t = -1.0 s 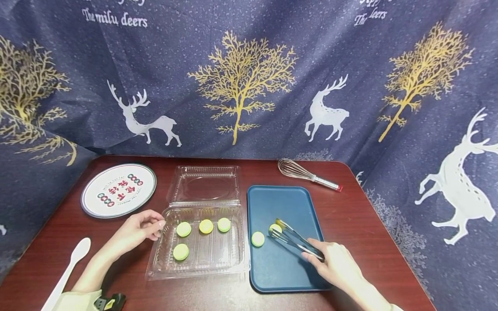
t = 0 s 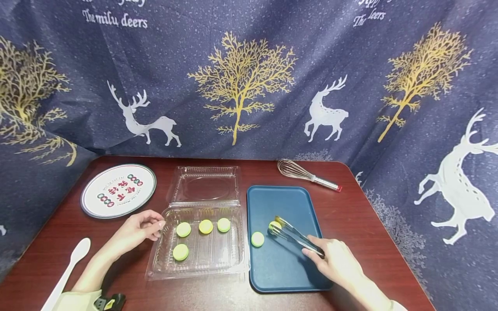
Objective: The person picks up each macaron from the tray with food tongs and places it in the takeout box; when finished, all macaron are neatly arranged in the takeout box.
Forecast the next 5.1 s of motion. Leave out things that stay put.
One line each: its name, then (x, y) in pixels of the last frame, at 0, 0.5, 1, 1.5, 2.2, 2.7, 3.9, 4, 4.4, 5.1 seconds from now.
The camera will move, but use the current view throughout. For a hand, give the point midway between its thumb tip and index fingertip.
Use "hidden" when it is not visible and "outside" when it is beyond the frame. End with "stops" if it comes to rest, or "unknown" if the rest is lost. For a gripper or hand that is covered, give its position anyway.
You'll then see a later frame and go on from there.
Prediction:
metal food tongs: (300, 239) (292, 227) (272, 220) (247, 228) (232, 244) (227, 248) (227, 248) (227, 248) (232, 243) (268, 228)
yellow macaron: (275, 228) (267, 217) (246, 212) (221, 224) (207, 245) (204, 250) stops
right hand: (305, 245) (296, 235) (278, 227) (254, 233) (238, 246) (236, 252) (234, 252) (235, 251) (239, 244) (274, 234)

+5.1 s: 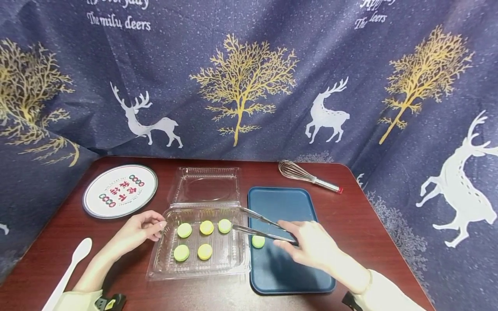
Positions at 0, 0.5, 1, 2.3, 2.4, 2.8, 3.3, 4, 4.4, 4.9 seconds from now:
metal food tongs: (268, 229) (288, 239) (285, 247) (287, 247) (287, 247) (290, 238) (286, 231) (263, 234) (254, 240) (246, 244)
green macaron: (258, 241) (258, 241) (258, 241) (261, 238) (261, 238) (263, 229) (256, 221) (235, 227) (228, 237) (224, 244)
right hand: (274, 235) (292, 246) (290, 255) (292, 254) (293, 253) (297, 244) (290, 237) (270, 238) (261, 243) (257, 249)

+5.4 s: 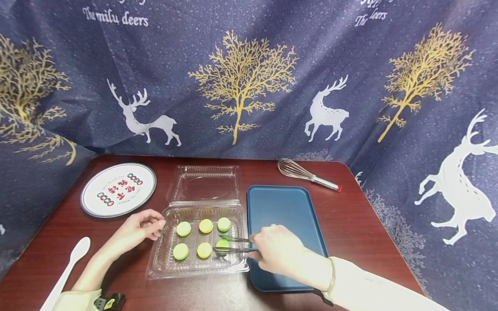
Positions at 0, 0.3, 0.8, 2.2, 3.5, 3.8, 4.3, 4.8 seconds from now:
metal food tongs: (241, 246) (240, 247) (239, 249) (254, 232) (329, 206) (335, 214) (340, 219) (340, 220)
right hand: (252, 253) (253, 254) (253, 256) (261, 236) (325, 211) (334, 218) (337, 223) (337, 224)

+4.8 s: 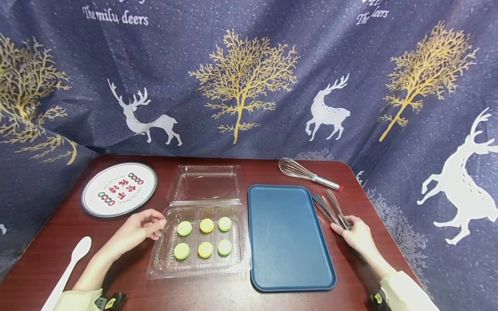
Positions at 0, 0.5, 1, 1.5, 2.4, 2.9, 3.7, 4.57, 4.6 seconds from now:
left hand: (163, 223) (162, 223) (159, 215) (158, 196) (168, 191) (170, 191) (163, 184) (149, 196) (148, 198)
right hand: (338, 223) (338, 213) (316, 197) (281, 183) (243, 182) (239, 184) (241, 177) (246, 199) (246, 200)

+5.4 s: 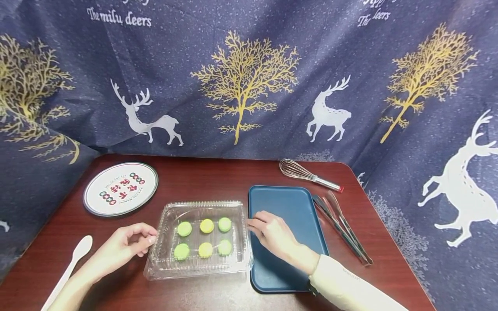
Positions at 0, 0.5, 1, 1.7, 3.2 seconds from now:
left hand: (153, 239) (154, 245) (153, 254) (152, 257) (149, 280)
right hand: (246, 226) (248, 231) (248, 240) (246, 248) (246, 270)

